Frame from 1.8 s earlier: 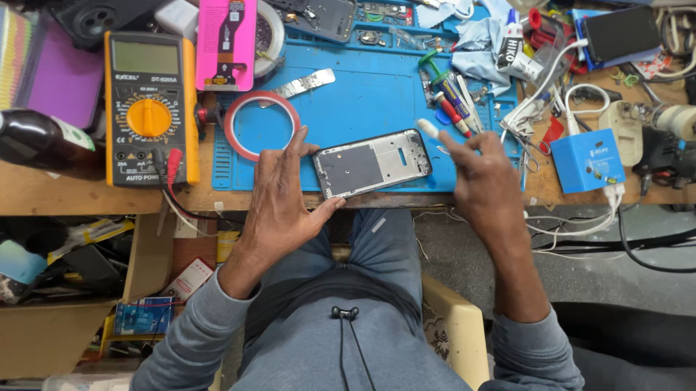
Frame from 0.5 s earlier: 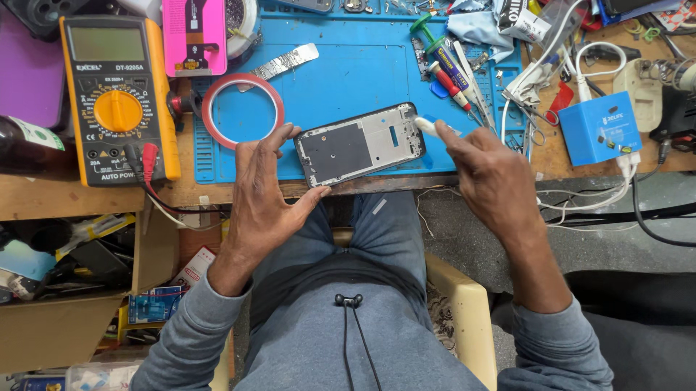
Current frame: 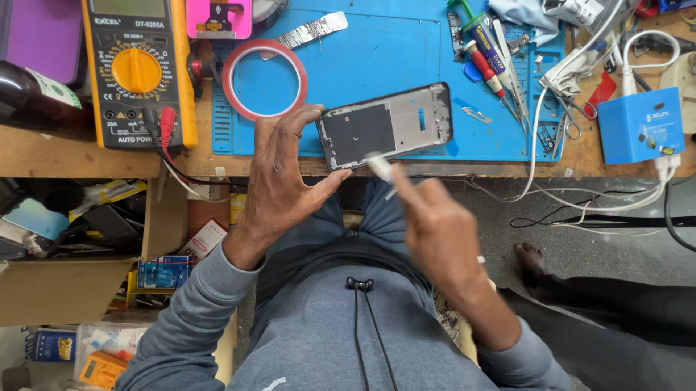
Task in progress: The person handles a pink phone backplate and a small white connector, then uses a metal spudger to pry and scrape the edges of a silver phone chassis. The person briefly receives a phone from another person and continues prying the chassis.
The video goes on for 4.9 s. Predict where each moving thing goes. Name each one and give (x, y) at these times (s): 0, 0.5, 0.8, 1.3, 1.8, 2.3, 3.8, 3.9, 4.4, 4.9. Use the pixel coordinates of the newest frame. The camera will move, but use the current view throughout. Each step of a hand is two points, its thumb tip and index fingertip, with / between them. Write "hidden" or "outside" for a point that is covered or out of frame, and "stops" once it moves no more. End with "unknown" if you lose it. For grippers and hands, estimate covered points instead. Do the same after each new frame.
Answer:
green and white toothbrush: (391, 177) (357, 183) (316, 178) (319, 192) (491, 142) (522, 92) stops
long metal spudger: (509, 67) (509, 67) (509, 67) (509, 67) (509, 67) (509, 67) (538, 77) (503, 118) (415, 184) (402, 186)
left hand: (346, 172)/(317, 110) (344, 182)/(318, 110) (339, 181)/(317, 111) (342, 177)/(320, 111) (342, 185)/(324, 112) (351, 183)/(325, 105) (348, 171)/(321, 96) stops
right hand: (412, 195)/(397, 159) (393, 204)/(381, 174) (366, 183)/(345, 154) (379, 195)/(356, 166) (501, 139)/(488, 117) (503, 109)/(510, 89) (554, 84)/(560, 85) (494, 113)/(508, 109) (375, 168)/(382, 152) (367, 170)/(368, 159)

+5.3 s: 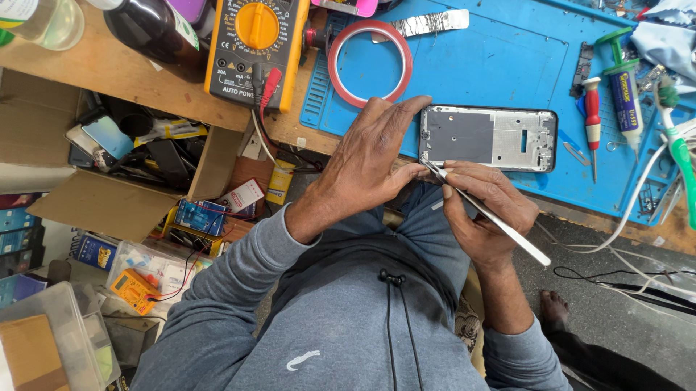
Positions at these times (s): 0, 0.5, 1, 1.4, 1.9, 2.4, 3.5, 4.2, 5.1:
long metal spudger: (488, 214) (483, 216) (489, 216) (486, 219) (500, 223) (493, 217) (483, 223) (473, 221) (478, 220)
right hand: (443, 183)/(450, 173) (440, 182)/(446, 173) (443, 182)/(449, 176) (441, 179)/(448, 173) (454, 187)/(464, 174) (446, 185)/(451, 175) (443, 181)/(445, 174) (436, 175)/(441, 170) (441, 173)/(441, 167)

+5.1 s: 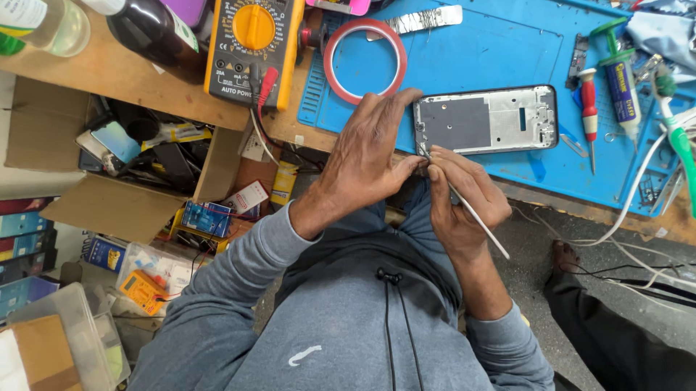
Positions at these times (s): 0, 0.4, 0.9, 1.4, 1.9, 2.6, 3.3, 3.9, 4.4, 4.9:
long metal spudger: (468, 206) (489, 202) (497, 195) (497, 192) (496, 194) (492, 191) (482, 201) (492, 194) (491, 193) (511, 168)
right hand: (435, 165)/(436, 159) (445, 163)/(444, 158) (448, 161)/(446, 156) (450, 158)/(446, 154) (449, 157)/(445, 152) (444, 158)/(445, 150) (438, 161)/(440, 152) (446, 161)/(445, 155) (446, 161)/(444, 156) (466, 149)/(458, 151)

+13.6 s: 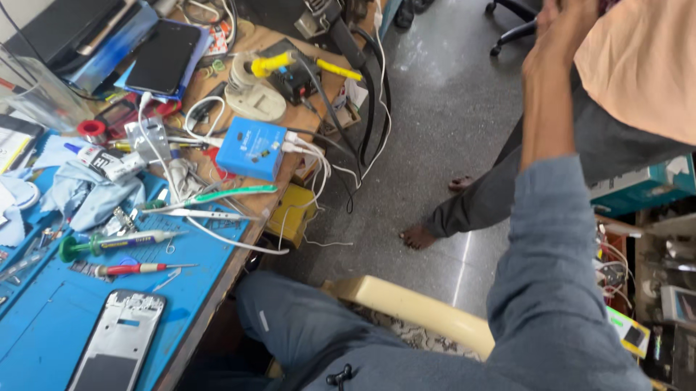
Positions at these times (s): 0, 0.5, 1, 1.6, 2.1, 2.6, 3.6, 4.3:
silver phone chassis: (117, 342) (117, 342) (152, 329) (147, 325) (139, 325) (136, 332) (129, 332) (105, 354)
long metal spudger: (209, 214) (209, 214) (209, 214) (209, 214) (209, 214) (209, 214) hidden (210, 153)
green smartphone: hidden hidden (391, 152) (81, 261) outside outside stops

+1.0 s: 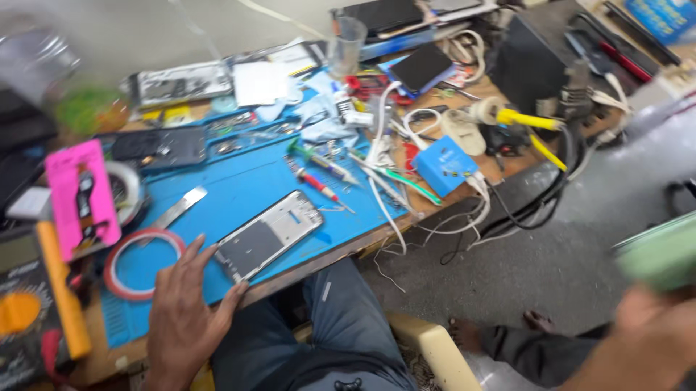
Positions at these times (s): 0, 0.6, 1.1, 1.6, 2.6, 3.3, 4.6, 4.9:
silver phone chassis: (269, 237) (275, 232) (276, 228) (275, 231) (279, 228) (274, 230) (286, 237) (276, 232)
long metal spudger: (383, 187) (383, 187) (383, 187) (383, 187) hidden (400, 150) (379, 166) (379, 166)
green smartphone: (659, 252) (362, 168) (290, 69) (286, 102) stops
left hand: (237, 290)/(208, 251) (245, 282)/(210, 242) (245, 278)/(209, 237) (243, 280)/(211, 239) (250, 287)/(206, 239) (254, 283)/(206, 233) (212, 247)/(207, 223) (148, 277)/(128, 250)
right hand: (652, 248)/(677, 222) (385, 184)/(384, 166) (335, 79)/(329, 67) (336, 108)/(339, 104) (411, 224)/(408, 195) (412, 173)/(417, 161) (326, 261)/(309, 195) (310, 253)/(288, 190)

